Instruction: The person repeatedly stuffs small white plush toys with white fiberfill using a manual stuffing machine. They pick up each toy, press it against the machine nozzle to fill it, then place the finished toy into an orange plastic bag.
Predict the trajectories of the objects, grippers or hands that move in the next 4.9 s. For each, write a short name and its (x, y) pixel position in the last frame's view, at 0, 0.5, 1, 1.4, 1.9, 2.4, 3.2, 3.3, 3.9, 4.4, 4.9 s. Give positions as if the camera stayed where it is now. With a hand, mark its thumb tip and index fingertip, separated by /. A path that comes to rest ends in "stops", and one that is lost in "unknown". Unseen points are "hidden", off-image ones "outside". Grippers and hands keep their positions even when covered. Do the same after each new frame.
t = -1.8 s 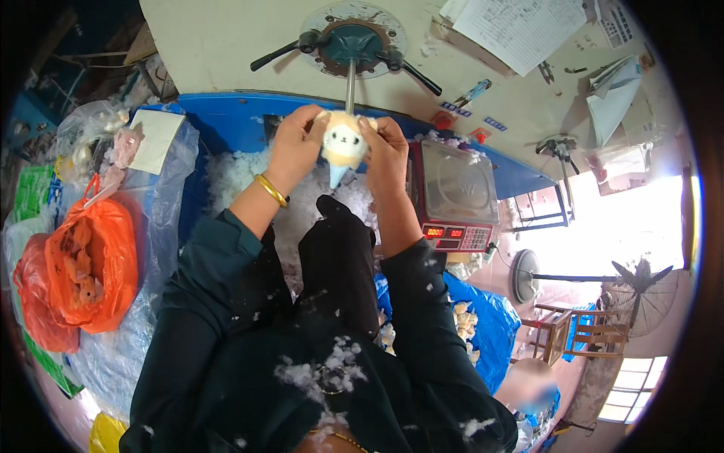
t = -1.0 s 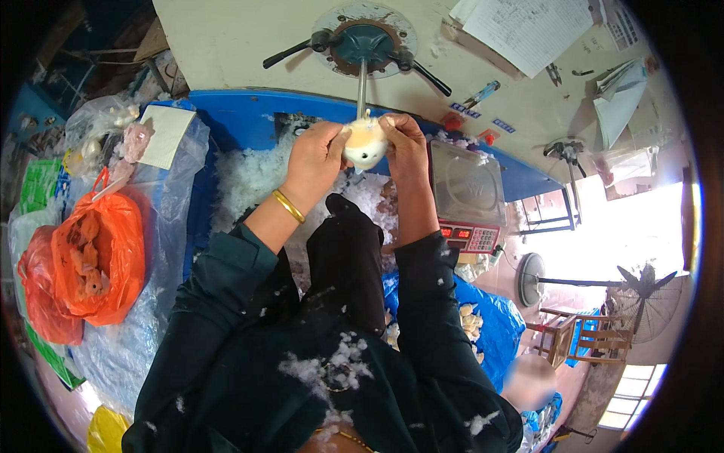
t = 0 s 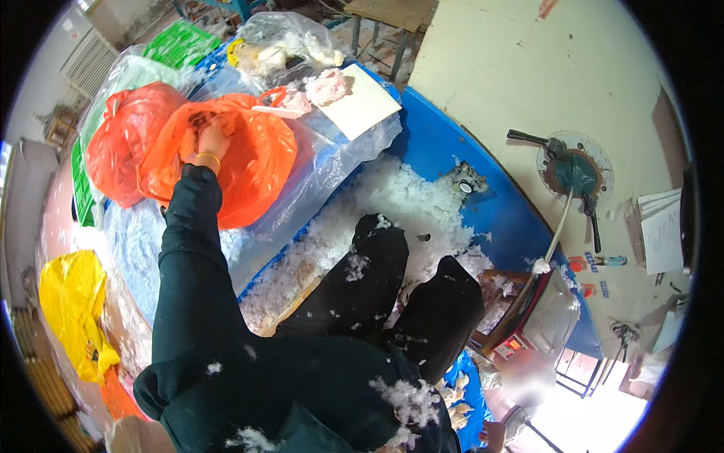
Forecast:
cream plush toy with blue cone hat: hidden (268, 132) (465, 263) (486, 287) (517, 276) (515, 274) (539, 234) (536, 240) (525, 253) (457, 306) (393, 343)
left hand: (227, 136)/(223, 118) (272, 139)/(272, 128) (467, 261)/(472, 245) (494, 280)/(495, 274) (528, 263)/(520, 261) (526, 259)/(522, 257) (548, 212)/(542, 216) (544, 220)/(538, 224) (534, 231)/(527, 233) (507, 259)/(501, 262) (394, 349)/(407, 332)
right hand: (485, 420)/(484, 421) (506, 338)/(506, 335) (483, 262)/(485, 257) (505, 286)/(509, 286) (536, 273)/(529, 275) (533, 270)/(528, 268) (561, 223)/(556, 223) (558, 231)/(554, 231) (547, 253)/(547, 259) (518, 277)/(513, 276) (452, 325)/(447, 322)

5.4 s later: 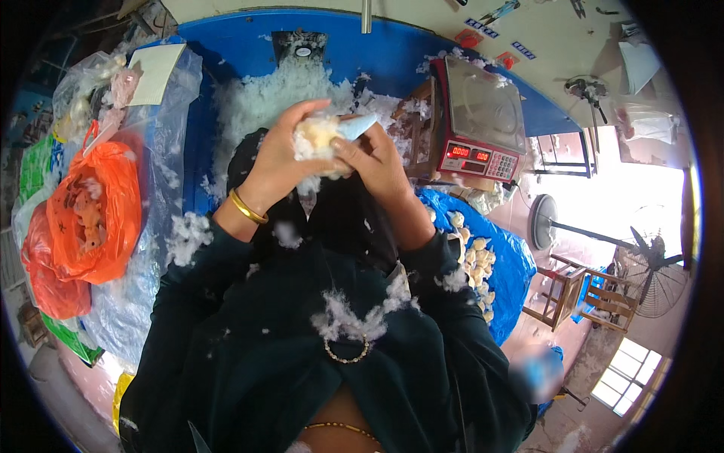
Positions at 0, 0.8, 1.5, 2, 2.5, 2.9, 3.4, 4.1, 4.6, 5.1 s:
cream plush toy with blue cone hat: (325, 138) (356, 89) (354, 13) (358, 42) (419, 129) hidden hidden hidden hidden hidden
cream plush toy with blue cone hat: hidden hidden hidden hidden hidden hidden (79, 196) (303, 117) (358, 62) (364, 25)
left hand: (341, 173)/(333, 106) (361, 106)/(351, 70) (363, 26)/(352, 2) (370, 51)/(354, 25) (322, 111)/(321, 105) (109, 208)/(92, 213) (85, 197)/(85, 195) (301, 107)/(303, 101) (348, 47)/(346, 49) (356, 5)/(357, 13)
right hand: (336, 144)/(341, 124) (351, 123)/(379, 73) (352, 41)/(378, 0) (350, 59)/(374, 22) (419, 149)/(418, 125) (478, 230)/(477, 230) (460, 171)/(460, 164) (308, 114)/(313, 97) (372, 44)/(373, 51) outside/(373, 5)

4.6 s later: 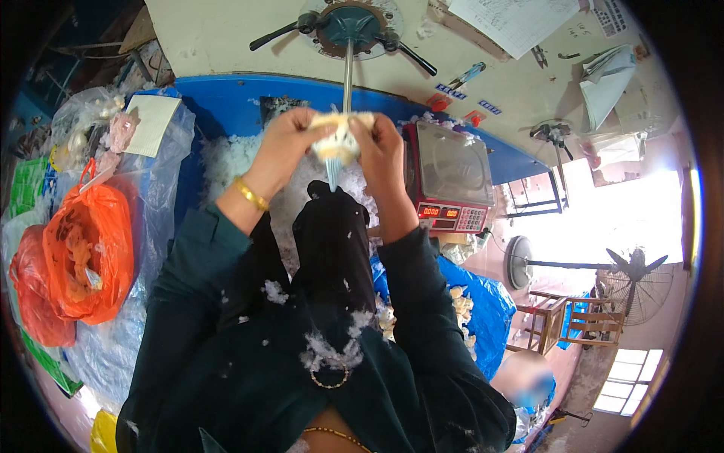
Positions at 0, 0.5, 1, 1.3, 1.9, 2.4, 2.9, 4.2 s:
cream plush toy with blue cone hat: (338, 139) (344, 101) (343, 108) (346, 115) (360, 117) (352, 109) (364, 156) (389, 157)
left hand: (330, 126)/(328, 126) (338, 82)/(339, 89) (336, 91)/(332, 99) (347, 119)/(333, 90) (358, 137)/(355, 92) (355, 132)/(344, 87) (316, 183)/(304, 130) (270, 221)/(269, 205)
right hand: (351, 122)/(351, 128) (355, 72)/(353, 80) (353, 82)/(354, 88) (356, 91)/(357, 93) (381, 97)/(366, 100) (335, 107)/(362, 87) (361, 163)/(377, 137) (384, 167)/(397, 151)

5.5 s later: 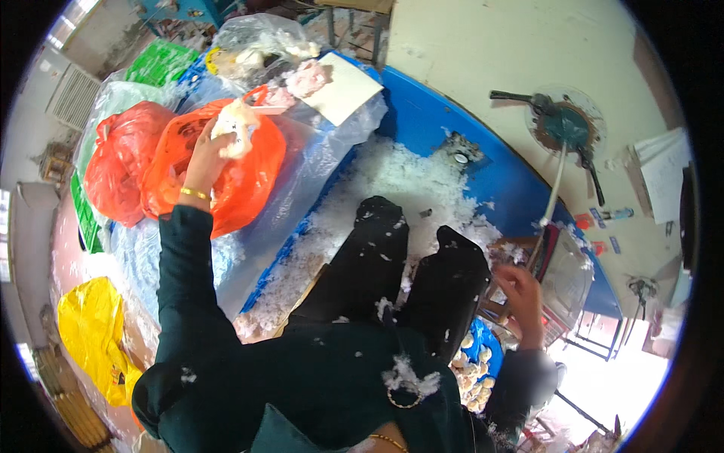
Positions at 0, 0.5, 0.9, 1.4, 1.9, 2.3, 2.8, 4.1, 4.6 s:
cream plush toy with blue cone hat: (238, 122) (479, 209) (501, 245) (539, 167) (538, 211) (524, 207) (525, 208) hidden hidden
cream plush toy with blue cone hat: hidden (425, 237) (469, 246) hidden hidden hidden hidden (500, 242) (500, 254)
left hand: (233, 139)/(233, 119) (434, 232)/(446, 206) (503, 235)/(501, 231) (540, 153)/(536, 155) (533, 195)/(523, 194) (521, 186)/(513, 184) (518, 188)/(513, 185) (496, 246)/(506, 231) (492, 242)/(502, 230)
right hand: (500, 283)/(501, 272) (476, 215)/(478, 209) (509, 240)/(509, 240) (553, 157)/(549, 162) (552, 198)/(551, 205) (544, 204)/(544, 209) (540, 209)/(544, 216) (494, 260)/(507, 238) (502, 258)/(509, 254)

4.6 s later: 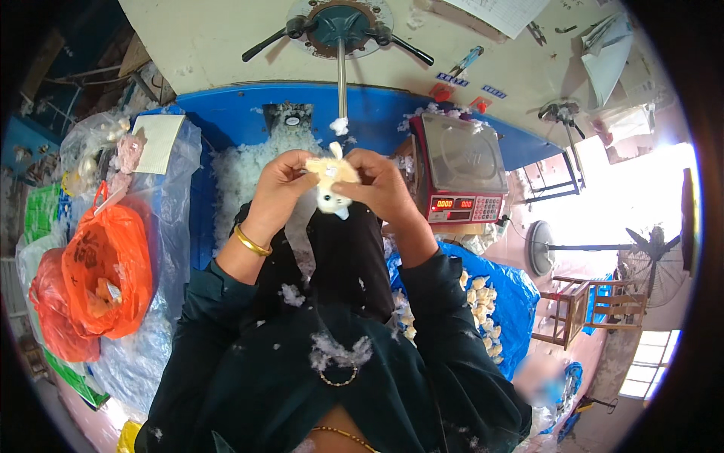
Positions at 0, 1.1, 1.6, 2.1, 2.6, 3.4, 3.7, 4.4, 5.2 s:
cream plush toy with blue cone hat: (333, 183) (342, 152) (341, 93) (344, 122) (358, 119) (353, 119) (408, 165) hidden hidden
left hand: (317, 178)/(320, 161) (330, 138)/(335, 137) (327, 77)/(329, 79) (328, 105)/(328, 110) (356, 132)/(336, 92) (355, 155)/(350, 106) (298, 177)/(289, 130) (101, 267)/(100, 268) (270, 172)/(270, 161)
right hand: (335, 186)/(344, 178) (353, 136)/(357, 141) (354, 71)/(353, 83) (361, 101)/(363, 105) (365, 103)/(370, 101) (378, 117)/(382, 117) (432, 160)/(432, 151) (438, 218)/(438, 214) (286, 168)/(292, 162)

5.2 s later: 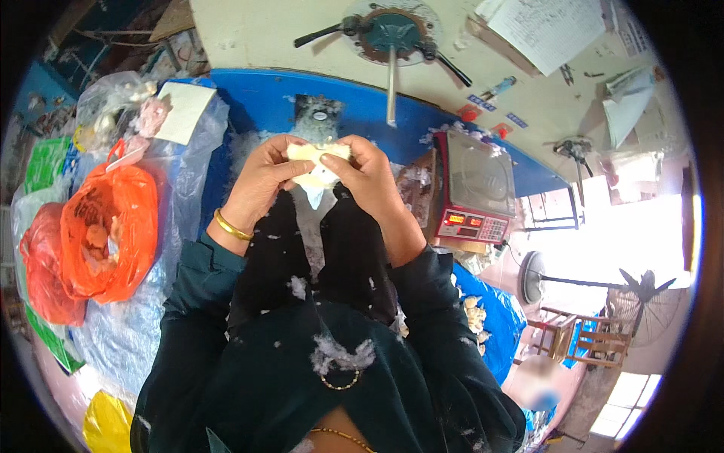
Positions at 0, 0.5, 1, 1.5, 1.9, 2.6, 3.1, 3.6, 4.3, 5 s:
cream plush toy with blue cone hat: (317, 168) (387, 101) (379, 118) (374, 127) (388, 127) hidden hidden hidden hidden hidden
left hand: (310, 160)/(310, 149) (381, 82)/(376, 87) (372, 94)/(365, 104) (365, 101)/(361, 110) (372, 112)/(366, 119) (157, 178)/(147, 175) (114, 200)/(114, 199) (292, 172)/(321, 172) (370, 247)/(378, 243) (372, 241)/(375, 243)
right hand: (325, 159)/(330, 154) (401, 83)/(398, 89) (397, 96)/(400, 107) (395, 112)/(397, 116) (401, 106)/(404, 106) (468, 251)/(473, 248) (419, 214)/(420, 210) (329, 207)/(327, 183) (369, 260)/(369, 260) (363, 228)/(361, 230)

